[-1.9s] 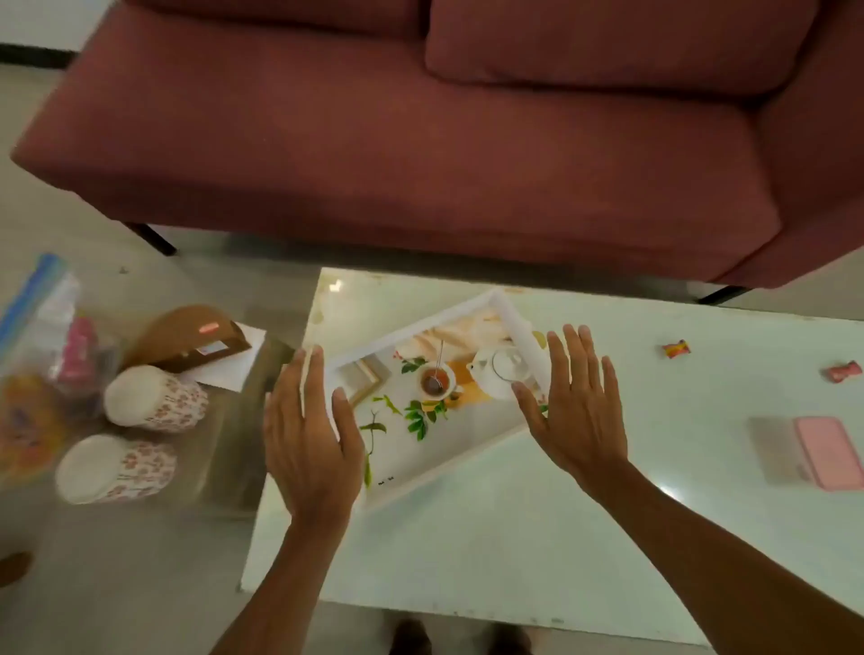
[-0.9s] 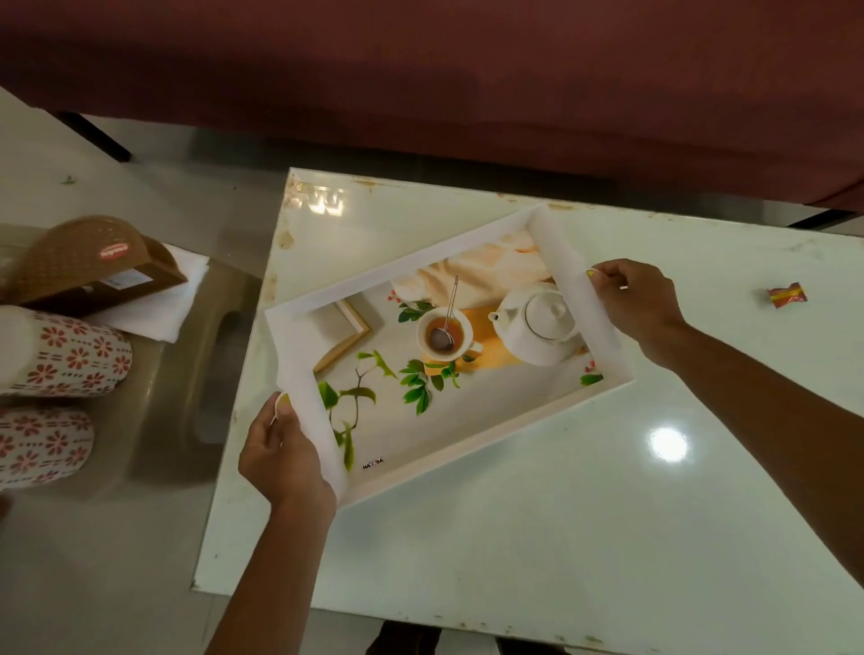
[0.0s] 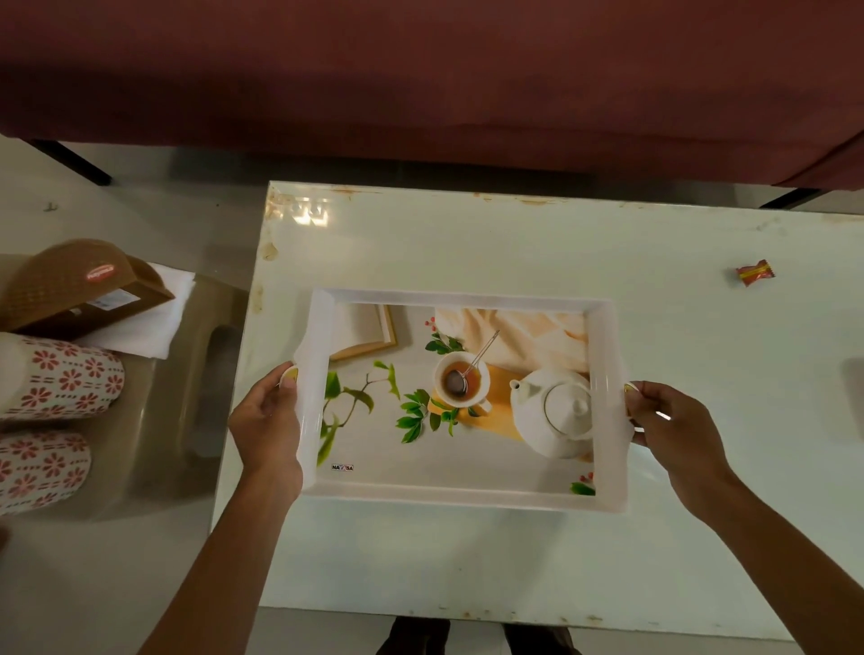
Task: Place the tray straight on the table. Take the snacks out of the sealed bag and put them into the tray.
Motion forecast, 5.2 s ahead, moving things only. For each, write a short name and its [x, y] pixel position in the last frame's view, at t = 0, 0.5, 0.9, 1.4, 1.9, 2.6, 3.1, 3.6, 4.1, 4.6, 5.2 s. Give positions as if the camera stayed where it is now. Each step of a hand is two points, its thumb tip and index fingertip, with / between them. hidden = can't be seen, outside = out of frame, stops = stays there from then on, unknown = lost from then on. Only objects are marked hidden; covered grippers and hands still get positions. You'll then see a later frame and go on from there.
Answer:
clear zip bag with blue seal: outside outside outside outside outside outside outside [432, 493] [405, 536] [404, 507] [402, 484]
left hand: [291, 376]/[290, 366] [276, 394]/[267, 381] [243, 535]/[248, 517] outside unknown
right hand: [630, 390]/[622, 389] [635, 387]/[646, 375] [575, 415]/[580, 398] [361, 520]/[343, 513] outside outside unknown

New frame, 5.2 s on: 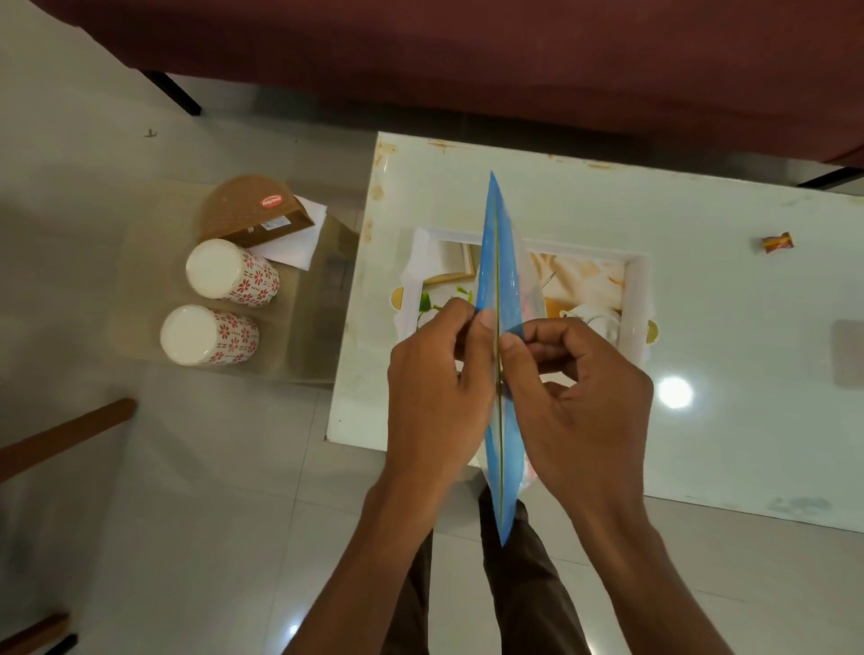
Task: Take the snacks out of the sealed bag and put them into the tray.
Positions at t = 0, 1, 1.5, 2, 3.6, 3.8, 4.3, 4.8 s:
clear zip bag with blue seal: [501, 358] [502, 352] [495, 349] [504, 342] [480, 387] [505, 370] [547, 373] [552, 372]
orange Kurkure snack packet: hidden [476, 385] [476, 385] [476, 385] [768, 236] [676, 278] [643, 291] [662, 278]
left hand: [490, 311]/[491, 334] [450, 302]/[433, 327] [405, 321]/[396, 303] [393, 303]/[395, 301] [402, 344]/[406, 331] [435, 330]/[434, 313] [496, 325]/[488, 303] [490, 321]/[493, 304]
right hand: [506, 331]/[509, 333] [590, 336]/[579, 342] [618, 328]/[614, 329] [634, 344]/[639, 342] [831, 222]/[831, 215] [698, 275]/[697, 276] [678, 286]/[679, 294] [716, 271]/[718, 261]

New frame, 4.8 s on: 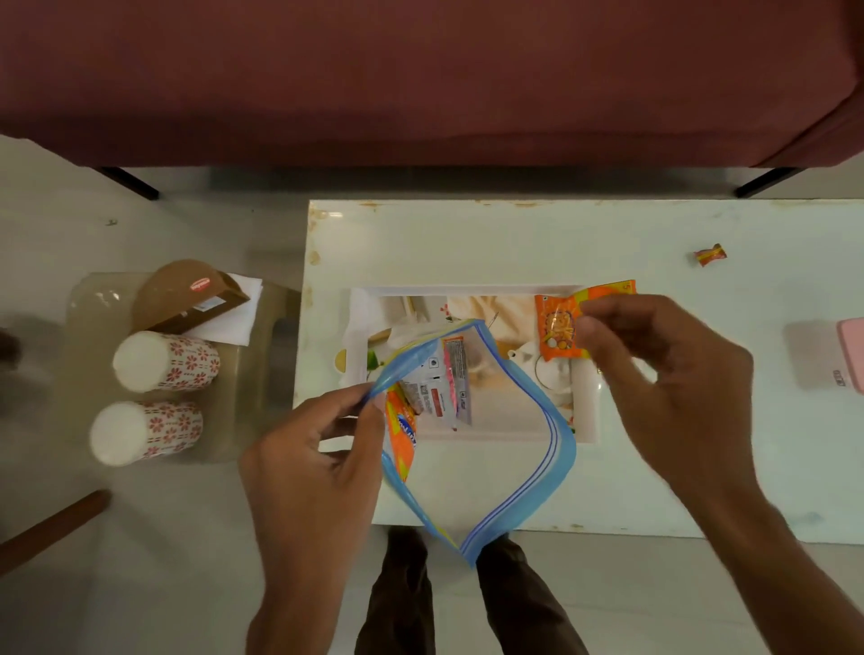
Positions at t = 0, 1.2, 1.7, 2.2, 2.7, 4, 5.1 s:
clear zip bag with blue seal: [470, 435] [370, 469] [384, 423] [434, 403] [464, 410] [334, 509] [417, 431]
pink snack packet: [440, 382] [403, 449] [643, 354] [584, 389] stops
orange Kurkure snack packet: [400, 429] [400, 429] [400, 429] [400, 429] [400, 429] [354, 491] [548, 317]
left hand: [379, 400]/[379, 383] [295, 421]/[305, 411] [285, 408]/[287, 392] [337, 385]/[333, 362] [366, 385]/[365, 369] [249, 446]/[248, 429] [327, 393]/[329, 372]
right hand: [589, 323]/[589, 313] [360, 477]/[404, 437] [713, 327]/[682, 327] [602, 374]/[601, 381] [655, 344]/[658, 331] [400, 484]/[342, 429] [577, 310]/[582, 344]

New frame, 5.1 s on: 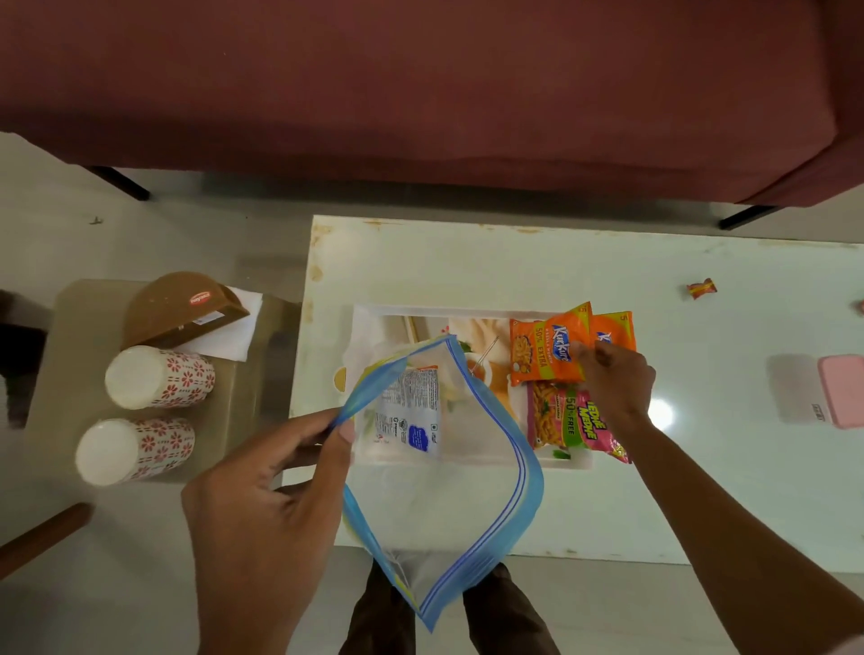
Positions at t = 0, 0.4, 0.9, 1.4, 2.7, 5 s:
clear zip bag with blue seal: [439, 473] [453, 466] [470, 541] [445, 570] [378, 528] hidden
orange Kurkure snack packet: [405, 409] [405, 409] [405, 409] hidden [575, 416] hidden
left hand: [350, 432]/[350, 409] [356, 420]/[355, 398] [386, 469]/[381, 425] [362, 475]/[361, 447] [304, 482]/[310, 448] unknown
right hand: [579, 340]/[582, 373] [623, 337]/[616, 327] [442, 459]/[399, 433] [405, 460]/[400, 459] [618, 389]/[605, 390] unknown

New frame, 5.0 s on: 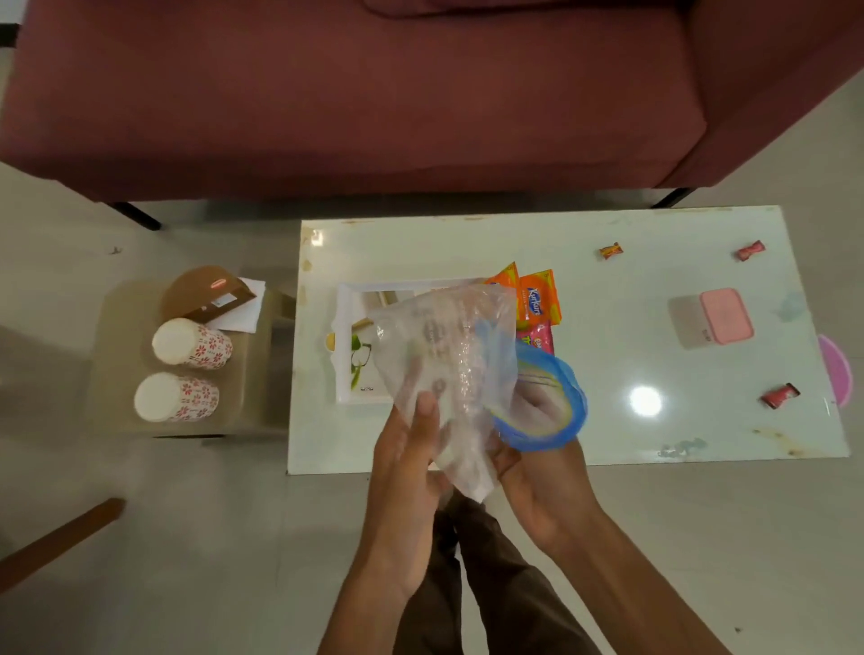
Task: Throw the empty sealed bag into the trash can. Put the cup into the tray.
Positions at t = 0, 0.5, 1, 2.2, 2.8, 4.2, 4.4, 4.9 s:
clear zip bag with blue seal: hidden [437, 398] [606, 446] outside [802, 381] hidden hidden hidden

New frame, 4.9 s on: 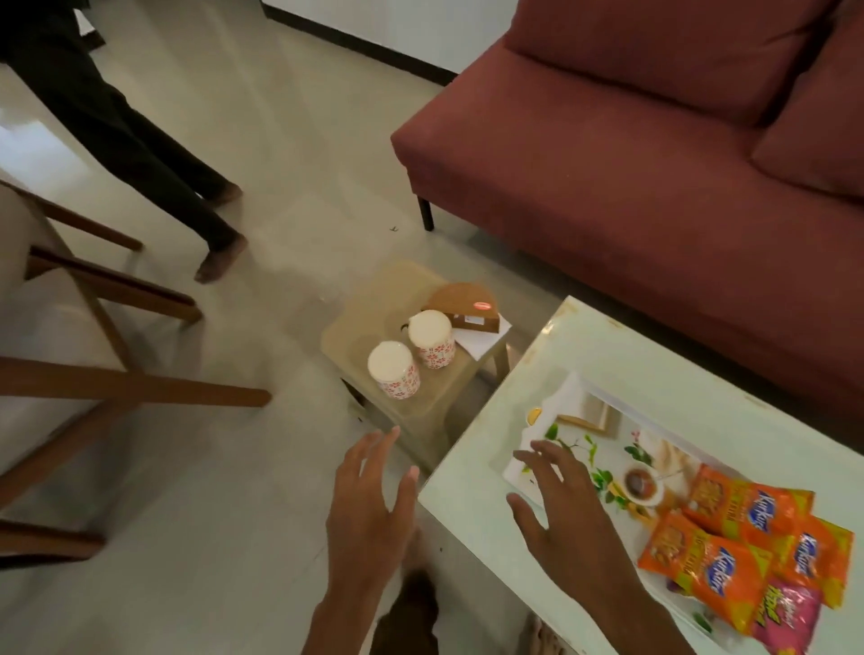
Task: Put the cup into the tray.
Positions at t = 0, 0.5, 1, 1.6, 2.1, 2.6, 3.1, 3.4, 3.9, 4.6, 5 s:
white mug with red flowers: [432, 338] [432, 338] [432, 337] [495, 375] [651, 459] [674, 469] [676, 460] [663, 453] stops
white mug with red flowers: [394, 369] [394, 369] [394, 369] [394, 369] [394, 369] [394, 369] [394, 369] [394, 369] [394, 369] [393, 371] [461, 395]
left hand: [415, 467]/[396, 430] [396, 335]/[392, 313] [409, 323]/[410, 308] [483, 363]/[484, 335] [644, 435]/[637, 436] [667, 444]/[664, 445] [668, 443]/[664, 445] [603, 428]/[606, 420] [360, 357]/[353, 340] [363, 349]/[373, 347] [417, 362]/[429, 359]
right hand: [513, 490]/[516, 449] [416, 350]/[430, 305] [415, 357]/[417, 313] [468, 382]/[496, 340] [647, 488]/[650, 430] [668, 495]/[673, 437] [677, 494]/[671, 432] [638, 457]/[662, 404] [397, 376]/[417, 334] [365, 380]/[404, 344] [431, 400]/[472, 362]

